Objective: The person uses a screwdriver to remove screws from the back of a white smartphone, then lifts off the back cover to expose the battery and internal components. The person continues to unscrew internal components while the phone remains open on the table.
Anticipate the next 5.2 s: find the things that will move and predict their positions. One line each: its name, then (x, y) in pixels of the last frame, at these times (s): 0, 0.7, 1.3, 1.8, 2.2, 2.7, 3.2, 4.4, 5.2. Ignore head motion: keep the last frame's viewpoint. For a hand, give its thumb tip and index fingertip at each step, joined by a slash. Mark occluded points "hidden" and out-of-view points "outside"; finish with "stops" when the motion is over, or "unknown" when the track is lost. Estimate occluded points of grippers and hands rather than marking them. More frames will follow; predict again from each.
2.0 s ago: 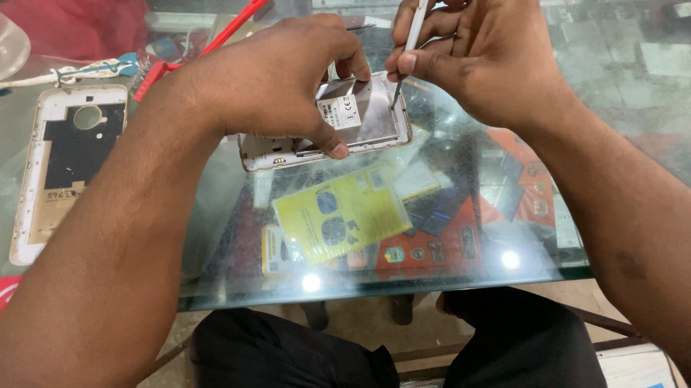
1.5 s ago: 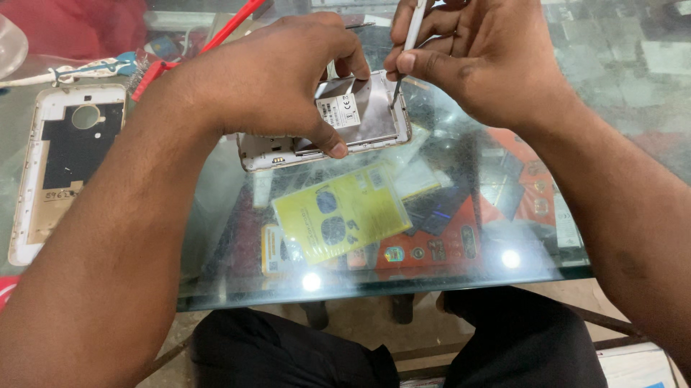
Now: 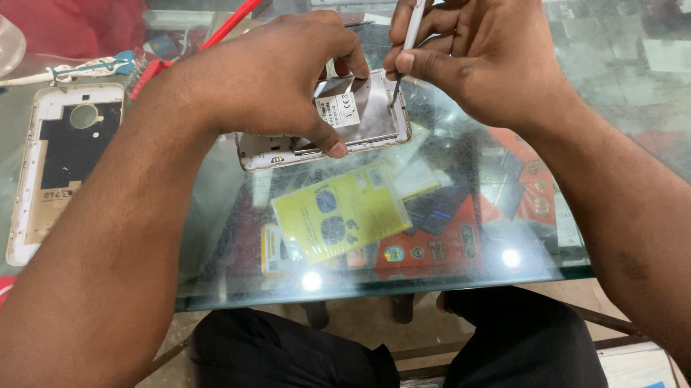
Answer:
white precision screwdriver: (411, 37) (407, 36) (405, 35) (409, 36) (411, 36) (410, 37) (405, 37) (427, 12) hidden
left hand: (339, 159)/(352, 85) (340, 159)/(351, 83) (337, 157)/(349, 82) (339, 157)/(352, 85) (339, 158)/(352, 83) (339, 157)/(350, 83) (338, 157)/(352, 80) (366, 122)/(361, 40) (347, 59)/(329, 59)
right hand: (398, 56)/(407, 29) (392, 65)/(406, 30) (399, 69)/(398, 33) (401, 56)/(403, 28) (399, 52)/(403, 32) (396, 55)/(401, 35) (405, 62)/(404, 36) (414, 17)/outside unknown

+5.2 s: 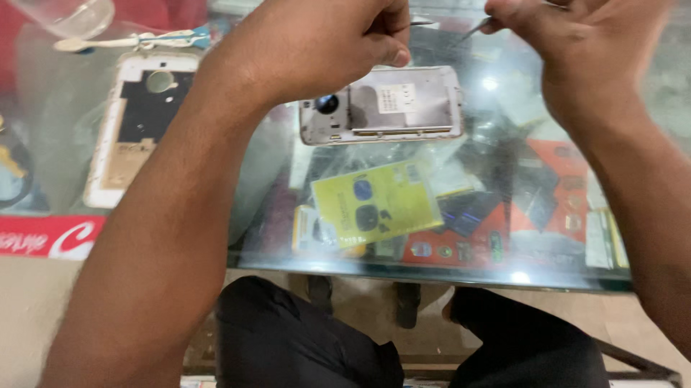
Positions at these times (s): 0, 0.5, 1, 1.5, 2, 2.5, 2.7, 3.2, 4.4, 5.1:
white precision screwdriver: hidden hidden (510, 8) outside (481, 27) (464, 42) (461, 43) (459, 47) (445, 58) (449, 58)
metal battery cover plate: (399, 101) (399, 101) (399, 101) (395, 125) (380, 124) stops
left hand: (410, 53)/(392, 51) (153, 126)/(156, 113) (363, 90)/(332, 43) (373, 165)/(435, 108) (381, 141)/(376, 51) (381, 146)/(386, 56) (379, 146)/(384, 57) (381, 146)/(384, 58) (382, 147)/(385, 58) (378, 148)/(380, 61)

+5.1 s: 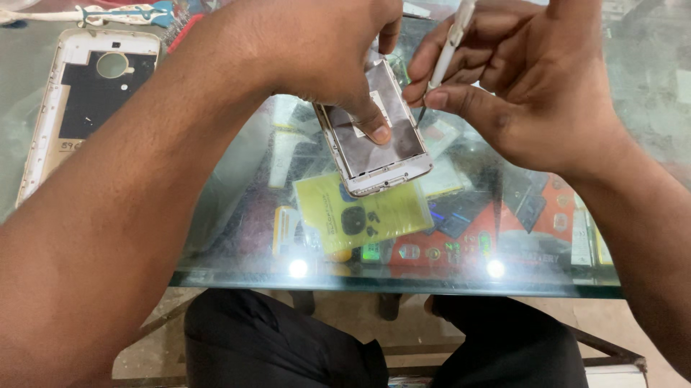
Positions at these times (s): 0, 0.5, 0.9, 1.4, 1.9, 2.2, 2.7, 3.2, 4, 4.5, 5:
right hand: (432, 86)/outside (434, 94)/outside (432, 91)/outside (431, 95)/(480, 1) (425, 98)/outside (425, 97)/outside (422, 97)/outside (425, 89)/outside (428, 90)/outside (432, 88)/outside (442, 75)/outside

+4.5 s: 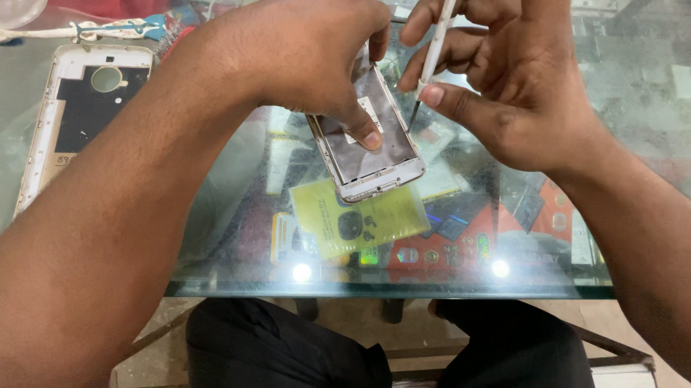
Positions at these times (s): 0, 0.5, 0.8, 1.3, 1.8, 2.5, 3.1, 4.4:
right hand: (423, 92)/outside (433, 79)/outside (428, 88)/outside (417, 107)/(479, 2) (420, 104)/outside (423, 95)/outside (419, 98)/outside (419, 105)/(466, 27)

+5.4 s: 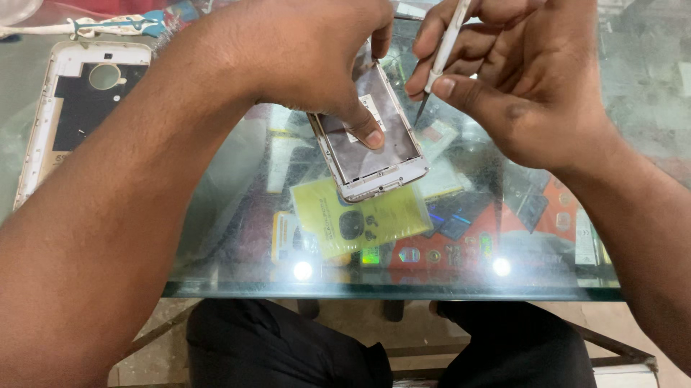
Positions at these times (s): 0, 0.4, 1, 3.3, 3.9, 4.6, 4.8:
white precision screwdriver: (443, 54) (441, 55) (442, 55) hidden outside outside outside
opened white smartphone: (361, 116) (360, 116) (360, 117) (393, 95) (375, 126) (345, 106) (345, 106)
metal battery cover plate: (367, 128) (367, 128) (367, 128) (367, 128) (367, 128) (382, 91) (339, 21)
left hand: (362, 148)/(365, 54) (363, 146)/(365, 54) (364, 146)/(366, 54) (115, 105)/(101, 86) (381, 157)/(406, 71) (374, 142)/(388, 38) (323, 112)/(319, 6)
right hand: (444, 74)/(469, 16) (439, 74)/(471, 6) (440, 74)/(469, 26) (405, 35)/(418, 10) (483, 39)/outside (479, 38)/outside (486, 39)/outside

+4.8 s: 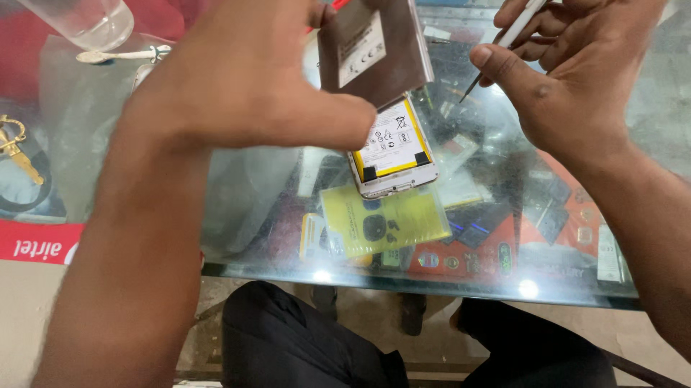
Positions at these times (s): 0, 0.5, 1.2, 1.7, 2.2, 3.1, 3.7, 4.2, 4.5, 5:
white precision screwdriver: (518, 27) (529, 26) (451, 112) (478, 82) (499, 39) (512, 39) (520, 40) (531, 7) (527, 17) (521, 27)
opened white smartphone: (382, 127) (382, 127) (382, 127) (382, 127) (382, 127) (382, 127) (382, 127) (384, 126) (399, 179) (401, 182)
metal battery cover plate: (373, 52) (336, 152) (387, 159) (396, 140) (238, 202) (74, 136) stops
left hand: (355, 124)/(355, 37) (340, 173)/(332, 131) (375, 148)/(369, 130) (370, 149)/(364, 118) (235, 217)/(193, 184) (72, 145)/(46, 138) (254, 136)/(254, 102) (386, 67)/(415, 56) (394, 111)/(414, 86) (400, 146)/(402, 95)
right hand: (505, 62)/(568, 2) (510, 39)/(495, 50) (419, 172)/(423, 150) (440, 126)/(442, 114) (482, 55)/(459, 73) (457, 60)/(443, 72) (517, 49)/(484, 15) (497, 43)/outside (507, 56)/outside (504, 51)/outside

